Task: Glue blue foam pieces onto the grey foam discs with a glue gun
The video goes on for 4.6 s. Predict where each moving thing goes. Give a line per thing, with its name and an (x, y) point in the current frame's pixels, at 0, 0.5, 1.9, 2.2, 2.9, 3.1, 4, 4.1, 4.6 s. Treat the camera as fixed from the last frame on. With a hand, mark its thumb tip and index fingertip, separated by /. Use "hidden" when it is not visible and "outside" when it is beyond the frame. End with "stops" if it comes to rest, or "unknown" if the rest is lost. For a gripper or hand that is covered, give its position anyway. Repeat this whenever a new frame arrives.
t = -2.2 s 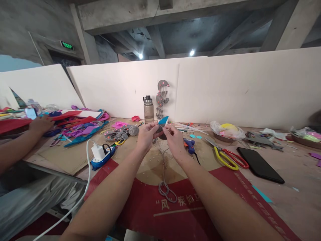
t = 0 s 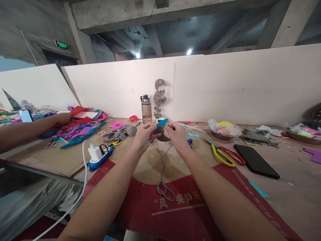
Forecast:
left hand: (158, 125)/(156, 128) (160, 128)/(158, 127) (159, 128)/(156, 128) (158, 128)/(155, 128) (157, 131)/(157, 127) (151, 126)/(150, 128) (168, 136)/(166, 136) (167, 136)/(164, 135) (167, 135)/(161, 132)
right hand: (166, 126)/(164, 128) (167, 126)/(167, 129) (166, 128)/(165, 130) (166, 128)/(165, 130) (169, 128)/(170, 130) (171, 127)/(171, 128) stops

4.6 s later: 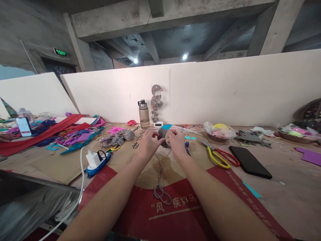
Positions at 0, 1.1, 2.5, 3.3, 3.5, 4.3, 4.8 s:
grey foam crescent with blue tip and string: (163, 135) (157, 135) (144, 130) (145, 130) (146, 129) (153, 132) (153, 132)
blue hot glue gun: (187, 145) (187, 145) (187, 145) (180, 124) (178, 119) (170, 133) (168, 134)
left hand: (163, 139)/(158, 136) (159, 135)/(157, 135) (143, 127)/(140, 129) (145, 126)/(142, 129) (146, 127)/(144, 130) (154, 130)/(151, 132) (155, 131)/(152, 132)
right hand: (168, 132)/(168, 133) (161, 134)/(162, 134) (173, 135)/(172, 135) unknown

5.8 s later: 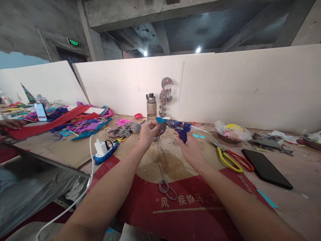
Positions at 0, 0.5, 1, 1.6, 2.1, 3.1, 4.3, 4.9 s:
grey foam crescent with blue tip and string: (161, 127) (161, 127) (161, 124) (165, 128) (167, 130) (167, 129) (168, 129) (168, 133)
blue hot glue gun: (181, 128) (187, 128) (190, 143) (199, 145) stops
left hand: (161, 126)/(159, 126) (161, 125)/(157, 126) (161, 126)/(159, 125) (166, 128)/(163, 128) (169, 128)/(164, 129) (167, 127)/(163, 129) (168, 128)/(164, 130) (168, 130)/(164, 134)
right hand: (178, 136)/(178, 131) (181, 135)/(182, 131) (189, 136)/(195, 138) (171, 129)/(171, 130) (174, 127)/(172, 130) (174, 128)/(174, 130) (171, 128)/(173, 131) (170, 133)/(176, 135)

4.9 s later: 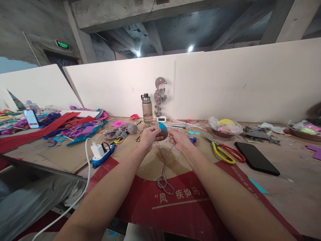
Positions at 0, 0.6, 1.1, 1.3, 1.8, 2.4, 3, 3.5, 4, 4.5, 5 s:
right hand: (166, 131)/(172, 133) (165, 133)/(172, 133) (165, 132)/(166, 130) (165, 131)/(166, 131) (167, 132)/(173, 132) (165, 131)/(170, 132) (165, 130)/(170, 133) (170, 128)/(174, 132) (167, 128)/(167, 131) (166, 127)/(166, 131) (166, 127)/(164, 129)

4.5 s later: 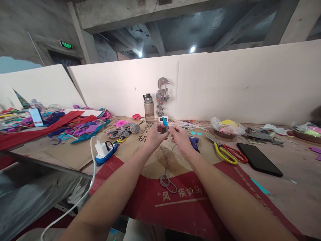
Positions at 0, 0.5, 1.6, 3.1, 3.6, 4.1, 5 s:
grey foam crescent with blue tip and string: (165, 127) (166, 130) (168, 129) (153, 122) (159, 127) stops
blue hot glue gun: (194, 141) (194, 141) (194, 141) hidden (179, 125) stops
left hand: (170, 133)/(164, 128) (170, 131)/(165, 128) (169, 127)/(165, 129) (152, 119)/(149, 120) (159, 123)/(155, 125) stops

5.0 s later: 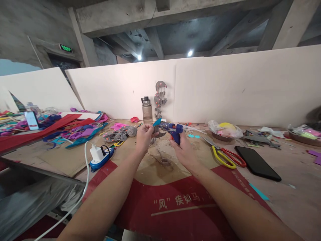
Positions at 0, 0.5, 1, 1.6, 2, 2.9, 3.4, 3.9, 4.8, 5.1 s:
grey foam crescent with blue tip and string: (156, 129) (156, 128) (155, 128) (155, 128) (161, 131) (162, 132) (162, 133) (160, 134) (161, 131) (158, 131)
blue hot glue gun: (174, 131) (178, 128) (186, 142) (191, 145) stops
left hand: (156, 126)/(152, 128) (154, 126)/(151, 127) (153, 126)/(150, 127) (155, 128)/(153, 128) (159, 129)/(157, 130) (161, 129)/(157, 130) (159, 130)/(157, 131) (158, 130)/(156, 130) (161, 132)/(163, 131) (161, 130)/(161, 130)
right hand: (172, 139)/(172, 131) (175, 137)/(176, 131) (185, 142)/(190, 141) (160, 130)/(161, 132) (167, 128)/(167, 128) (167, 128)/(166, 131) (166, 128)/(167, 133) (164, 130)/(166, 135) (163, 131)/(160, 132) (163, 132)/(159, 131)

